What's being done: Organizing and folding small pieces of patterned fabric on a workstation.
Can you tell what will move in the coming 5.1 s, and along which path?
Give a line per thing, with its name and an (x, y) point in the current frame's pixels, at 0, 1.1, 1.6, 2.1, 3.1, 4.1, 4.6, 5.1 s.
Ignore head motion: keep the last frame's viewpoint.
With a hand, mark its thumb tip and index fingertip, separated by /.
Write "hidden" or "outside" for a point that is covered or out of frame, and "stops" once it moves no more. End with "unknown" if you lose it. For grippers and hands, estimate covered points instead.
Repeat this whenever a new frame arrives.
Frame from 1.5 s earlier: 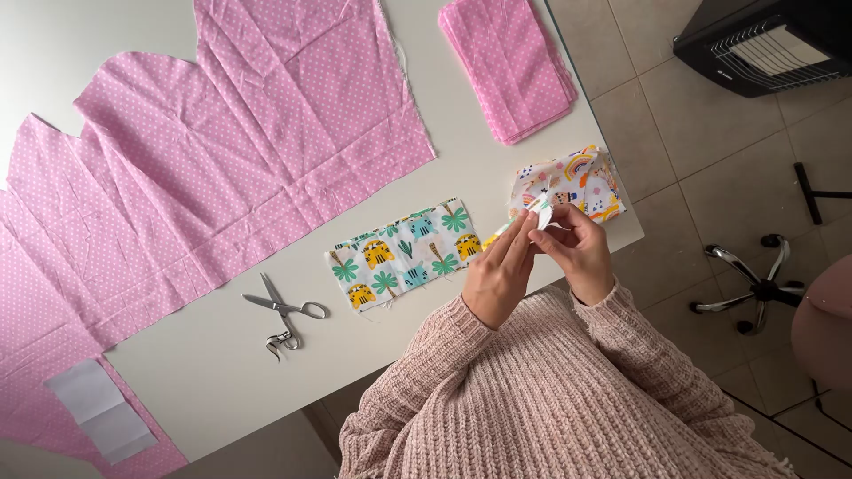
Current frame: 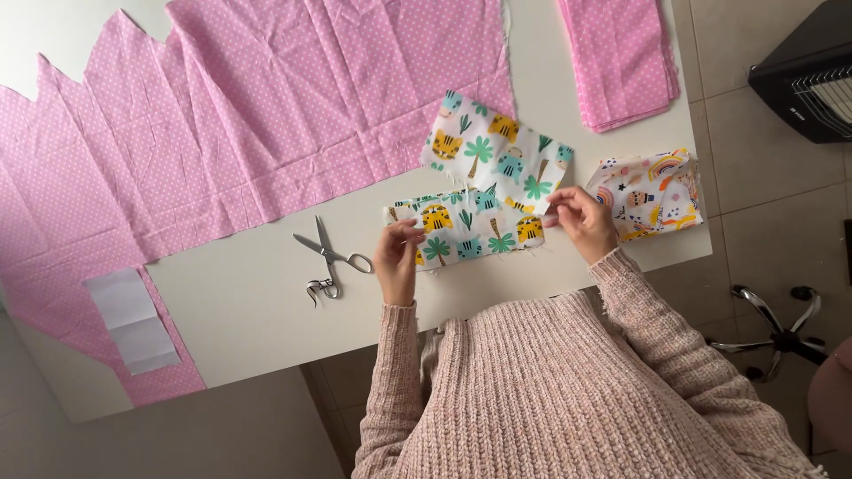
tiger and palm print fabric piece: (497, 153) (461, 226) (461, 223) (490, 225) (490, 225) hidden hidden hidden
sun and rainbow print fabric piece: (646, 194) (646, 194) (646, 194) (646, 194) (594, 243) (489, 236) (495, 226) (495, 226)
left hand: (415, 234)/(415, 232) (412, 239)/(399, 225) (409, 230)/(388, 215) (489, 245)/(489, 213) (541, 212)/(578, 223) (436, 255)/(419, 226) (509, 263)/(518, 230) (519, 250)/(530, 222)
right hand: (560, 209)/(551, 201) (513, 239)/(510, 212) (520, 222)/(519, 207) (534, 220)/(531, 212) (590, 290)/(589, 293) (540, 235)/(537, 227) (550, 230)/(548, 223) (636, 235)/(634, 230)

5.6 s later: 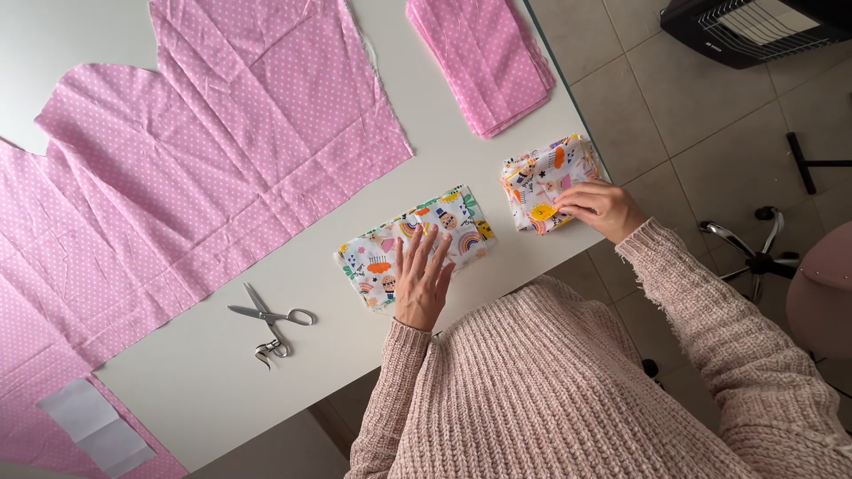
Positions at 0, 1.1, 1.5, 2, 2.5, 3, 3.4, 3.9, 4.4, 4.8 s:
sun and rainbow print fabric piece: (552, 184) (495, 246) (469, 267) (413, 254) (419, 259) (417, 256) (417, 256) (417, 256) (417, 256) hidden
sun and rainbow print fabric piece: hidden (560, 190) (560, 190) (560, 190) (560, 190) (560, 190) (562, 194) (530, 241) (479, 279) (421, 267)
left hand: (453, 262)/(452, 234) (491, 277)/(489, 243) (430, 261)/(433, 250) (359, 287)/(360, 291) (370, 284)/(382, 285) (401, 271)/(418, 262) (455, 267)/(452, 239) (512, 291)/(497, 231) (480, 305)/(494, 292) (377, 292)/(376, 287)
right hand: (561, 206)/(560, 206) (509, 242)/(509, 242) (515, 244)/(516, 241) (485, 228)/(483, 234) (486, 233)/(478, 241) (509, 229)/(506, 229) (552, 233)/(550, 229) (532, 228)/(531, 223) (503, 314)/(474, 264) (477, 233)/(478, 227)

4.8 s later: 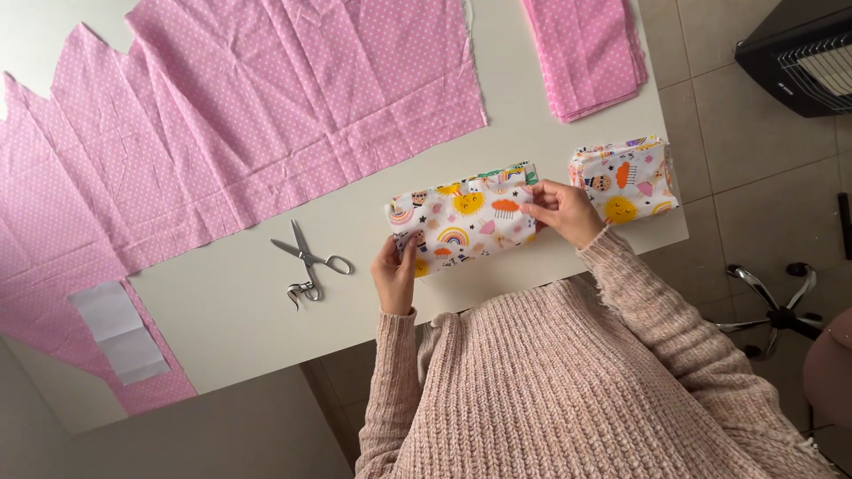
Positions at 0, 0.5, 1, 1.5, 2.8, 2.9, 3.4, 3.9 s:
sun and rainbow print fabric piece: (466, 224) (466, 218) (466, 209) (464, 209) (437, 231) (437, 230) (443, 230) (442, 246)
left hand: (414, 242)/(413, 238) (419, 235)/(401, 224) (474, 241)/(471, 223) (472, 240)/(468, 224) (400, 230)/(367, 212) (403, 234)/(371, 215) (400, 231)/(382, 231) (422, 260)/(415, 270)
right hand: (523, 206)/(524, 200) (527, 193)/(535, 186) (524, 195)/(540, 181) (515, 191)/(528, 183) (489, 196)/(487, 190) (491, 196)/(486, 190) (496, 194)/(494, 193) (482, 213)/(462, 220)

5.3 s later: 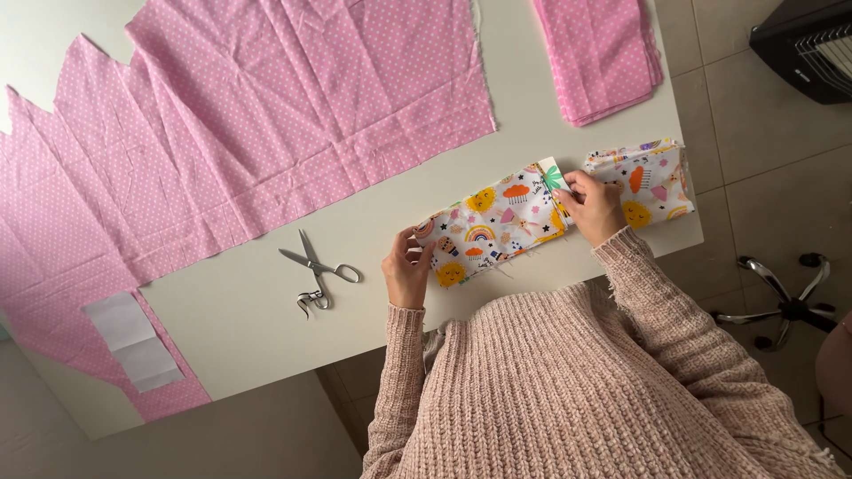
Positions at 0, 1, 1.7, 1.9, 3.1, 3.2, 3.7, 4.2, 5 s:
tiger and palm print fabric piece: (552, 180) (517, 213) (447, 152) (451, 161) stops
stack of tiger print fabric pieces: (468, 259) (468, 259) (468, 259) (468, 259) hidden hidden (481, 273) (436, 220) hidden
sun and rainbow print fabric piece: (490, 228) (462, 229) (401, 302) (433, 253) (480, 243) (479, 240) (494, 236) (445, 171) (442, 159)
left hand: (432, 243)/(416, 228) (490, 225)/(487, 223) (411, 295)/(405, 277) (467, 248)/(460, 243) (423, 252)/(402, 236) (425, 248)/(403, 233) (450, 254)/(439, 248) (392, 176)/(373, 176) (398, 183)/(366, 182)
right hand: (555, 192)/(564, 182) (535, 205)/(530, 201) (518, 130)/(523, 85) (472, 244)/(459, 216) (524, 211)/(538, 218) (525, 216)/(538, 215) (529, 209)/(543, 197) (503, 138)/(510, 111) (507, 139)/(537, 85)

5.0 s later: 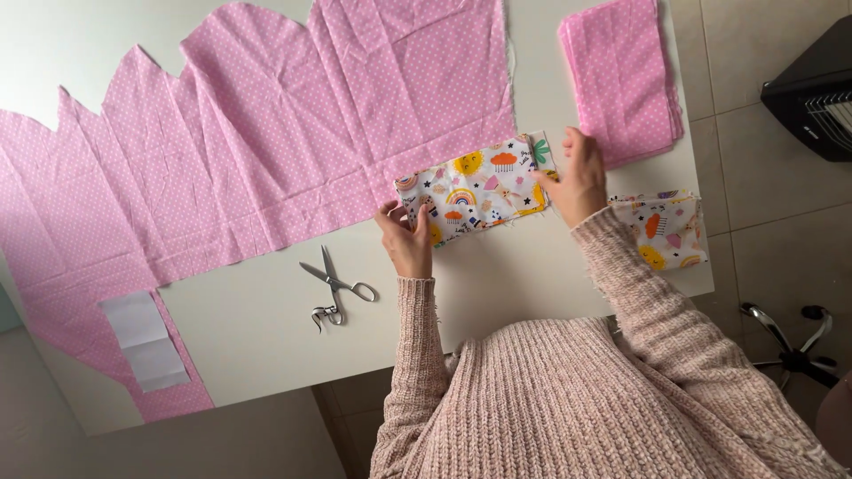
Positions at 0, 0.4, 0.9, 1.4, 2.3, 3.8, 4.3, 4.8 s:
tiger and palm print fabric piece: (541, 154) (539, 182) (565, 248) (573, 254) hidden hidden hidden hidden
sun and rainbow print fabric piece: (471, 190) (471, 207) (496, 275) (506, 262) (506, 262) hidden hidden hidden
sun and rainbow print fabric piece: (662, 233) (662, 233) (662, 233) (662, 233) (665, 222) (518, 275) (509, 275) (527, 267)
left hand: (426, 209)/(395, 206) (439, 224)/(424, 218) (445, 280)/(437, 278) (496, 279)/(493, 271) (641, 234)/(636, 213) (457, 272)/(447, 262) (458, 278)/(426, 258) (531, 265)/(535, 250)
right hand: (534, 175)/(568, 128) (521, 185)/(534, 172) (562, 246)/(581, 208) (646, 235)/(650, 222) (674, 249)/(689, 245) (559, 253)/(564, 246) (555, 255)/(567, 228) (698, 234)/(704, 227)

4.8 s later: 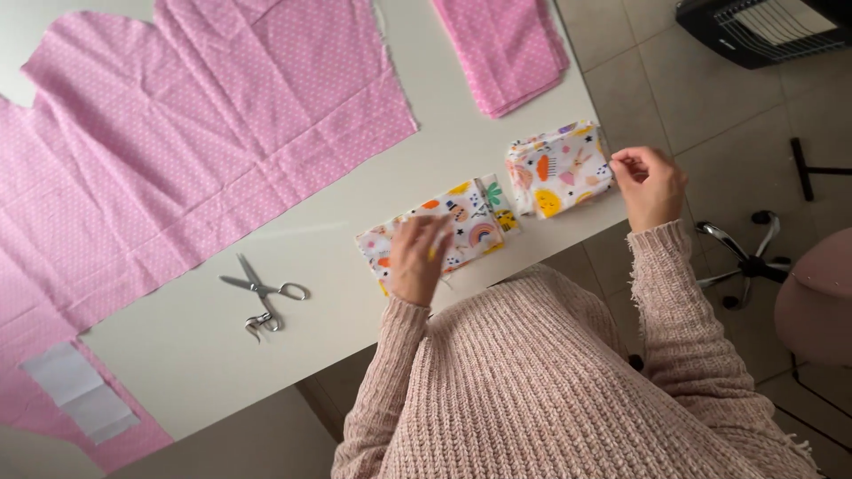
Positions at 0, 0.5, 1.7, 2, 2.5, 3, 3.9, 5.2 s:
sun and rainbow print fabric piece: (560, 170) (564, 166) (420, 253) (418, 253) (429, 238) (429, 238) (429, 238) hidden
sun and rainbow print fabric piece: hidden hidden (563, 172) (563, 172) (563, 172) (566, 172) (559, 236) (436, 248)
left hand: (452, 231)/(451, 214) (550, 219)/(558, 180) (388, 262)/(353, 243) (383, 262)/(342, 246) (399, 244)/(378, 230) (535, 227)/(548, 193) (545, 224)/(540, 220) (387, 264)/(349, 244)
right hand: (614, 165)/(617, 157) (604, 184)/(608, 179) (476, 214)/(482, 185) (483, 214)/(488, 183) (532, 182)/(538, 169) (617, 188)/(610, 184) (558, 236)/(563, 221) (497, 215)/(497, 180)

